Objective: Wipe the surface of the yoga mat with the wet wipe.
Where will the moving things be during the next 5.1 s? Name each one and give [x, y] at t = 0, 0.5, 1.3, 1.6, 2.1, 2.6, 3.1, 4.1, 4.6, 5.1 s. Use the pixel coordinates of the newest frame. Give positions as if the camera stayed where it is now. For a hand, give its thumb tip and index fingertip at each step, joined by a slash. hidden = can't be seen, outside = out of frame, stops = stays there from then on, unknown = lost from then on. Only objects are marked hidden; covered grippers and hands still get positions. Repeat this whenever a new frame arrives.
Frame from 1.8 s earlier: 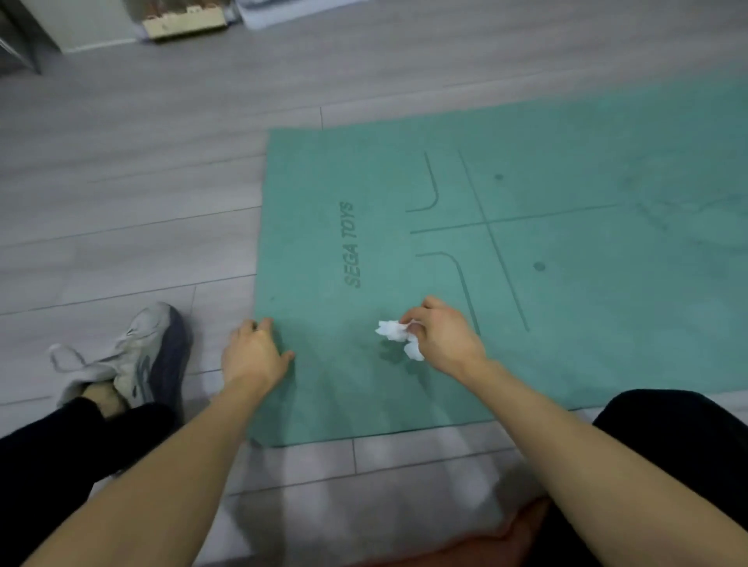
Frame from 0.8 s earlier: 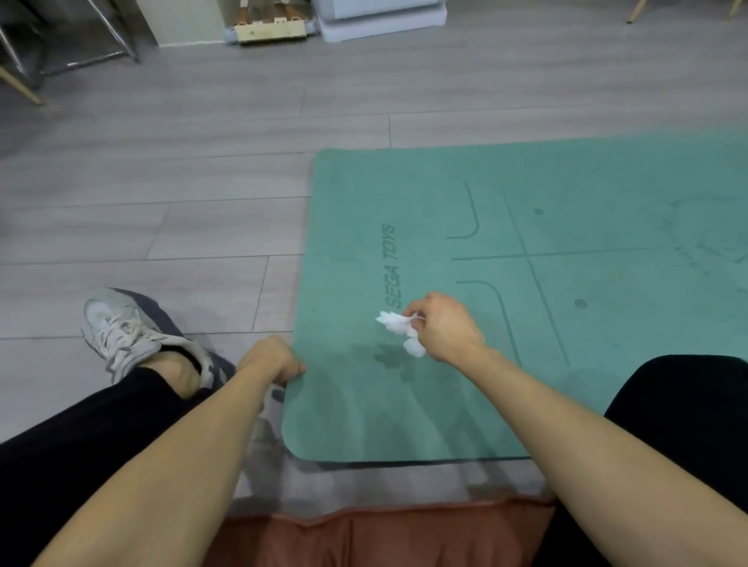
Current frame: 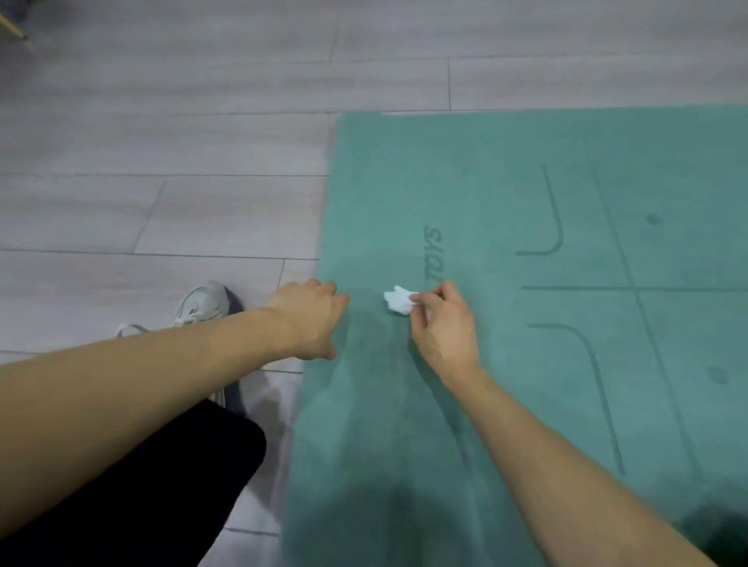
white wet wipe: [401, 300] [350, 347] [320, 341] [311, 330] [327, 278] [326, 291] [359, 321] [518, 278] [460, 373] [514, 330]
left hand: [337, 356]/[336, 306] [327, 371]/[327, 284] [325, 367]/[303, 284] [324, 367]/[296, 281] [326, 366]/[300, 281] [326, 366]/[302, 281] [326, 369]/[327, 285] [387, 348]/[399, 307] [419, 377]/[472, 308] [417, 377]/[473, 312]
right hand: [422, 310]/[414, 304] [374, 359]/[360, 349] [343, 344]/[328, 335] [329, 332]/[318, 323] [340, 284]/[338, 283] [340, 289]/[331, 282] [379, 343]/[369, 327] [528, 291]/[523, 280] [484, 385]/[466, 369] [541, 337]/[526, 330]

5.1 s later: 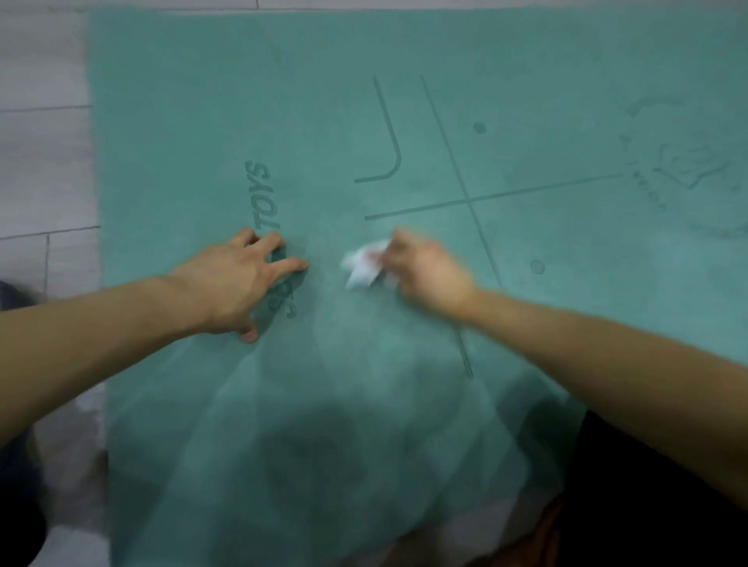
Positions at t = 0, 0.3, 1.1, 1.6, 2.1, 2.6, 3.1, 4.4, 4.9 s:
white wet wipe: [365, 265] [346, 344] [381, 363] [486, 260] [374, 393] [333, 323] [246, 353] [143, 347] [117, 436]
left hand: [264, 341]/[316, 254] [258, 345]/[310, 259] [252, 342]/[356, 255] [246, 338]/[352, 254] [248, 337]/[343, 258] [264, 336]/[270, 251] [178, 310]/[183, 253] [130, 320]/[153, 252] [129, 327]/[157, 257]
right hand: [391, 267]/[377, 263] [370, 332]/[349, 318] [415, 344]/[392, 332] [504, 274]/[501, 265] [400, 404]/[375, 380] [345, 322]/[333, 305] [253, 360]/[244, 341] [147, 329]/[148, 329] [145, 452]/[131, 460]

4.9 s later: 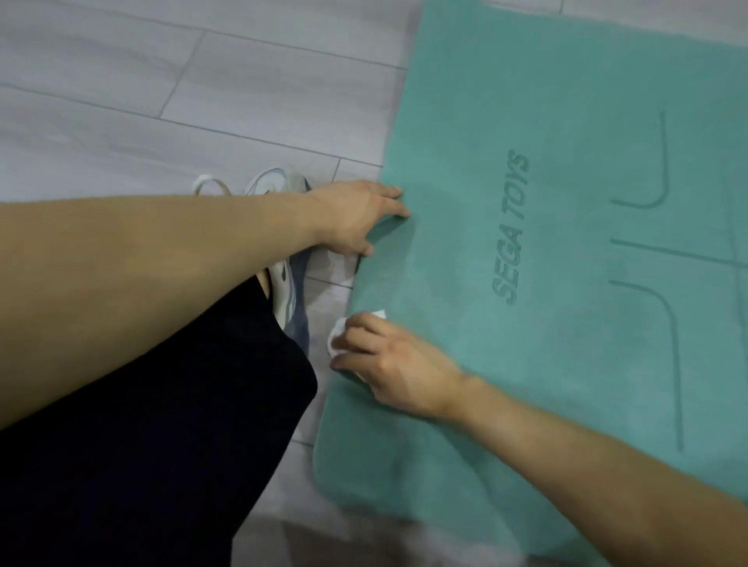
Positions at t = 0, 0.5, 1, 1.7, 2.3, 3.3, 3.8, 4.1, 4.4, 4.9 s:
white wet wipe: [341, 336] [371, 299] [389, 312] [405, 330] [428, 370] [368, 449] [445, 353] [452, 352] [453, 338] [386, 408]
left hand: [370, 254]/[409, 206] [369, 257]/[405, 210] [375, 294]/[393, 241] [372, 302]/[389, 250] [360, 377]/[386, 289] [351, 379]/[389, 289] [346, 398]/[385, 296] [344, 397]/[382, 295] [350, 392]/[382, 297] [350, 387]/[379, 299]
right hand: [358, 358]/[342, 359] [379, 336]/[351, 314] [398, 336]/[379, 309] [401, 357]/[390, 344] [427, 386]/[421, 375] [368, 472]/[362, 465] [451, 384]/[452, 358] [469, 383]/[463, 345] [424, 373]/[442, 336] [398, 459]/[381, 419]

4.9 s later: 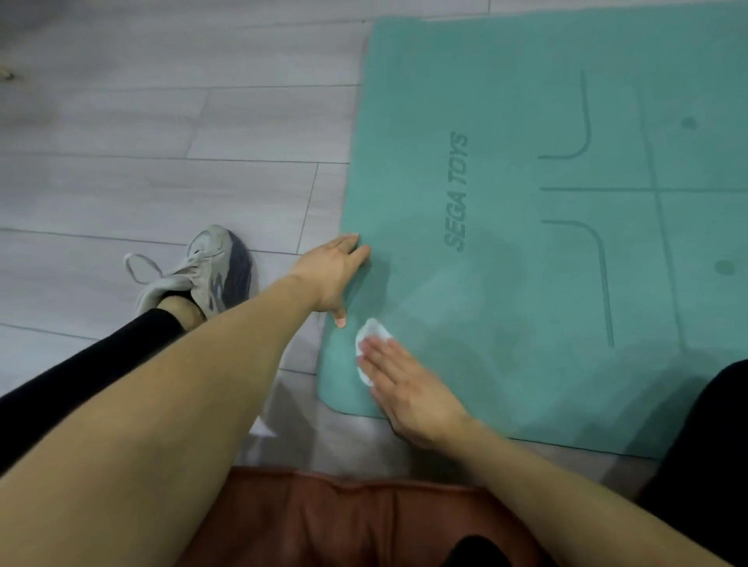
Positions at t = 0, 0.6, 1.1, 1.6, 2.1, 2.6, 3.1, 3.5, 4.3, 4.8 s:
green yoga mat: [656, 189] [656, 189] [656, 189] [656, 189] [656, 189] [656, 189] [656, 189] [659, 191] [648, 152] [648, 152]
white wet wipe: [369, 344] [436, 315] [451, 306] [445, 378] [536, 266] [392, 315] [425, 363] [531, 307] [553, 265] [494, 271]
left hand: [340, 332]/[357, 264] [342, 354]/[356, 303] [342, 358]/[359, 294] [344, 359]/[362, 295] [345, 358]/[380, 268] [346, 359]/[380, 269] [368, 354]/[384, 278] [422, 433]/[454, 333] [417, 333]/[438, 244] [418, 332]/[435, 239]
right hand: [383, 383]/[365, 351] [460, 334]/[431, 314] [455, 337]/[443, 309] [459, 427]/[435, 377] [495, 302]/[528, 259] [381, 366]/[388, 310] [430, 412]/[419, 360] [535, 330]/[523, 325] [527, 301]/[544, 287] [511, 287]/[504, 279]

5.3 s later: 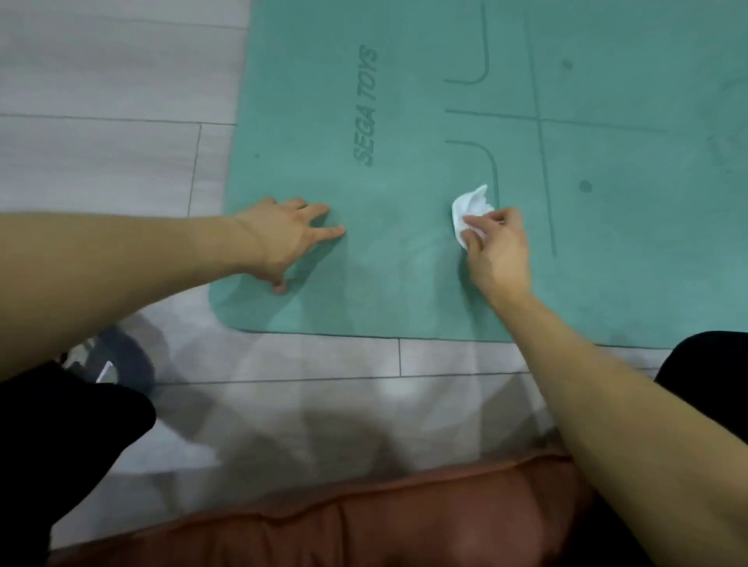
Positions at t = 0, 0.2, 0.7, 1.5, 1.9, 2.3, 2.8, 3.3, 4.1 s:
green yoga mat: [539, 119] [539, 119] [539, 119] [539, 119] [539, 119] [539, 119] [538, 118] [485, 115] [470, 117]
white wet wipe: [470, 214] [343, 284] [378, 286] [383, 310] [382, 309] [364, 283] [393, 237] [345, 250] [434, 231]
left hand: [288, 297]/[351, 218] [288, 302]/[351, 223] [282, 302]/[391, 225] [279, 298]/[387, 226] [283, 299]/[391, 229] [302, 291]/[370, 230] [272, 208]/[223, 197] [182, 185]/[145, 183] [337, 276]/[361, 197]
right hand: [472, 234]/[470, 222] [360, 309]/[348, 299] [392, 307]/[385, 295] [391, 332]/[387, 322] [398, 334]/[391, 321] [376, 309]/[370, 300] [414, 266]/[395, 238] [370, 280]/[352, 263] [444, 250]/[437, 225]

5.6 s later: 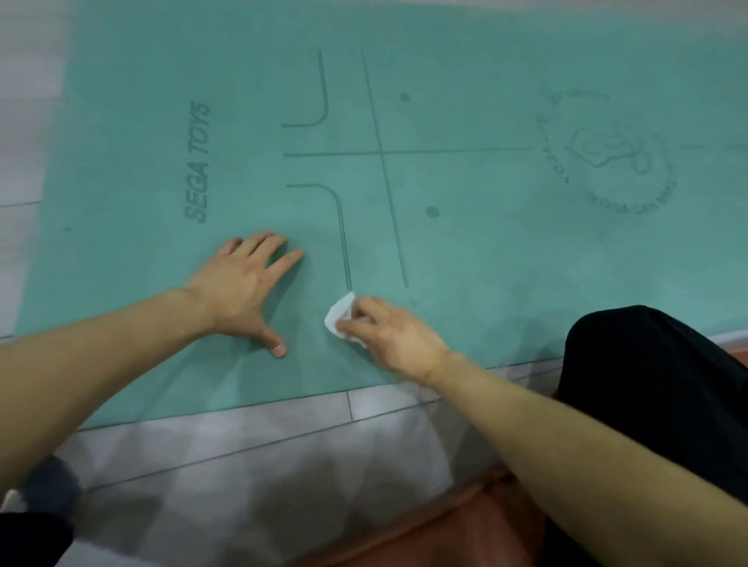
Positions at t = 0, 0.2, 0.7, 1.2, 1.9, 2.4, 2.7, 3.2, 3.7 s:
green yoga mat: [382, 152] [382, 152] [382, 152] [382, 152] [382, 152] [382, 152] [377, 137] [369, 120] [274, 121]
white wet wipe: [341, 317] [425, 225] [387, 189] [326, 181] [379, 131] [373, 243] [385, 252] [375, 283] [239, 239]
left hand: [297, 360]/[302, 245] [299, 341]/[299, 247] [290, 292]/[290, 183] [291, 293]/[288, 186] [288, 294]/[269, 208] [308, 417]/[338, 334] [282, 349]/[299, 329] [251, 270]/[264, 261] [93, 275]/[74, 283]
right hand: [366, 331]/[344, 320] [428, 245]/[420, 236] [392, 203]/[385, 197] [338, 209]/[325, 202] [395, 152]/[381, 141] [394, 258]/[374, 249] [402, 267]/[383, 249] [374, 317]/[377, 295] [271, 266]/[256, 257]

